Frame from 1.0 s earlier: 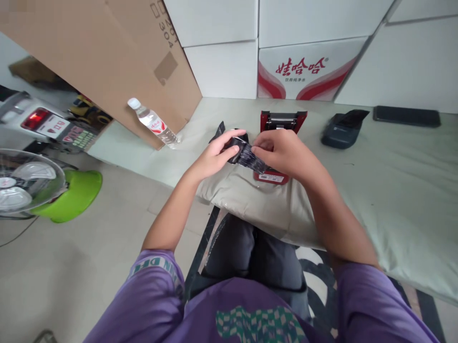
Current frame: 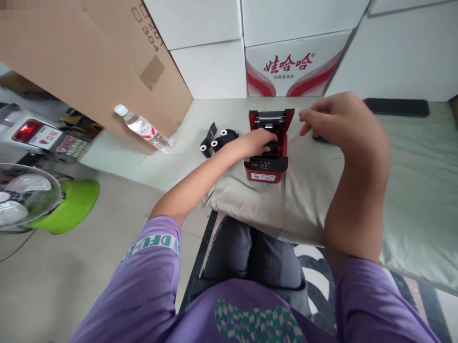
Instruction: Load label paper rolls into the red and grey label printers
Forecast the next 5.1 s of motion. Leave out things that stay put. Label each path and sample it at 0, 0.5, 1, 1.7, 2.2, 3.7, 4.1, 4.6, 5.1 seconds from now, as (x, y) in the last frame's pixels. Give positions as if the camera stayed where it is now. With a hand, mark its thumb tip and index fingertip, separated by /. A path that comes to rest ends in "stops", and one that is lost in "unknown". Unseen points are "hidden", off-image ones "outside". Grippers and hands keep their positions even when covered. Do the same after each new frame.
black label paper roll with white core: (270, 146) (271, 149) (270, 150) (268, 152) (270, 158) hidden hidden hidden hidden
right hand: (302, 116)/(300, 131) (299, 115)/(297, 129) (283, 136)/(283, 144) (273, 148)/(269, 148) (278, 144)/(271, 145) (272, 147)/(269, 133) (273, 147)/(274, 131) (272, 154)/(272, 134) (272, 153)/(273, 133)

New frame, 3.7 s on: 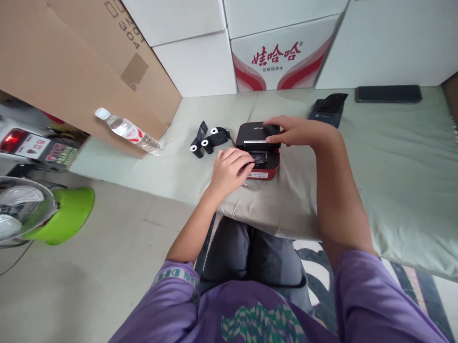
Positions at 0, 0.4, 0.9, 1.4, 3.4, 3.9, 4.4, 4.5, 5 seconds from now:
red label printer with black lid: (259, 151) (259, 151) (258, 151) (259, 150) (264, 139) stops
left hand: (252, 163)/(253, 163) (242, 141)/(245, 140) (245, 143)/(250, 137) (245, 143)/(249, 133) (246, 137)/(246, 122) (244, 140)/(244, 123) (244, 141)/(247, 124) (244, 141)/(247, 124) (244, 141)/(247, 131)

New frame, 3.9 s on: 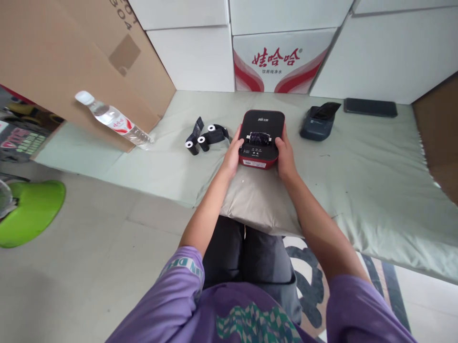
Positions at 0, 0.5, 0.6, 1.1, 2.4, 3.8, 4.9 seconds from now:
red label printer with black lid: (260, 139) (260, 140) (261, 141) (261, 141) (276, 106) (268, 98) (268, 98)
small grey label printer: (317, 124) (317, 124) (317, 124) (317, 124) (317, 124) (318, 121) (262, 150)
left hand: (243, 139)/(243, 122) (243, 141)/(246, 123) (243, 141)/(246, 123) (242, 140)/(245, 130) (253, 115)/(250, 109) (276, 153)/(271, 140) (250, 145)/(251, 146)
right hand: (275, 138)/(276, 120) (276, 136)/(272, 120) (276, 135)/(274, 120) (277, 135)/(276, 121) (291, 103)/(289, 83) (301, 132)/(334, 121) (253, 163)/(277, 136)

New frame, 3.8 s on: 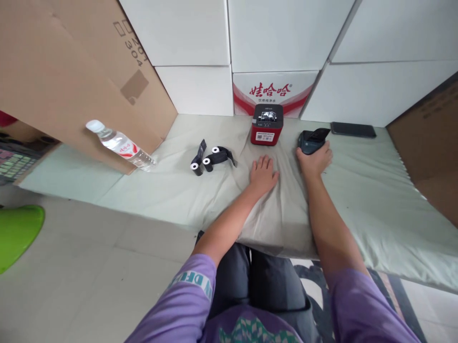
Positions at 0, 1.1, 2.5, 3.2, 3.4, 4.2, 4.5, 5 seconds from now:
small grey label printer: (311, 143) (265, 170) (267, 169) (267, 169) (268, 170) stops
left hand: (277, 172)/(270, 160) (252, 164)/(253, 166) (254, 164)/(253, 168) (254, 165)/(253, 167) (254, 163)/(255, 166) (263, 154)/(265, 150) (262, 149)/(261, 151) (260, 152)/(257, 144)
right hand: (297, 152)/(324, 142) (256, 182)/(277, 156) (256, 183)/(280, 155) (259, 179)/(279, 154) (265, 174)/(276, 154) (276, 170)/(274, 164) (275, 170)/(275, 166) (272, 167)/(271, 160)

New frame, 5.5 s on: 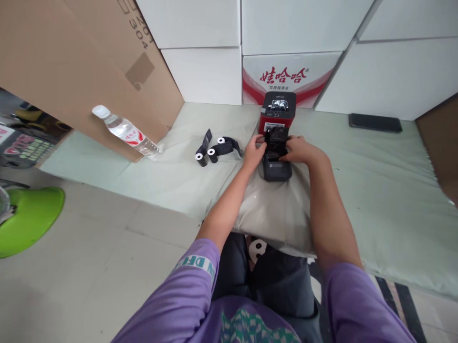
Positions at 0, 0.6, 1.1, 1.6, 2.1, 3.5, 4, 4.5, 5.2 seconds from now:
black label paper roll with white core: (213, 155) (213, 155) (213, 155) (213, 155) hidden (278, 147) (282, 154) (280, 157) (281, 158)
black label paper roll with white core: (276, 148) (269, 135) (223, 114) (224, 130) stops
left hand: (265, 143)/(265, 136) (273, 135)/(269, 133) (224, 119)/(223, 114) (218, 133)/(214, 129) unknown
right hand: (280, 159)/(280, 153) (270, 148)/(271, 141) (275, 137)/(277, 129) (282, 130)/(285, 119) (282, 126)/(284, 126) (290, 150)/(294, 156) (292, 148)/(295, 154) (290, 147)/(295, 153) (280, 157)/(276, 156)

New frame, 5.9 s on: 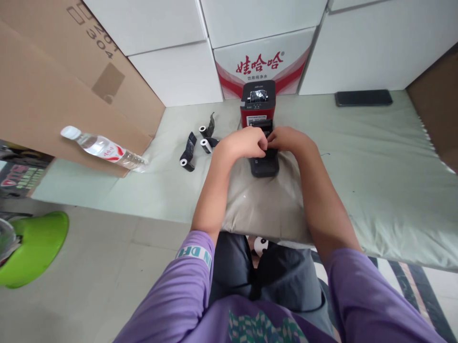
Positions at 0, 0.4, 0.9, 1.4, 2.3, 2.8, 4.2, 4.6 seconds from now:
small grey label printer: (264, 160) (263, 157) (264, 159) (264, 159) (264, 158) (263, 159) hidden (298, 126)
left hand: (261, 156)/(264, 158) (257, 152)/(256, 153) (252, 148)/(248, 151) (254, 158)/(248, 155) (250, 160)/(251, 147) (247, 160)/(253, 147) (256, 131)/(252, 130) (252, 113)/(248, 106)
right hand: (268, 147)/(269, 151) (272, 119)/(268, 124) (264, 147)/(260, 141) (271, 152)/(260, 144) (272, 153)/(267, 141) (265, 151)/(263, 141) unknown

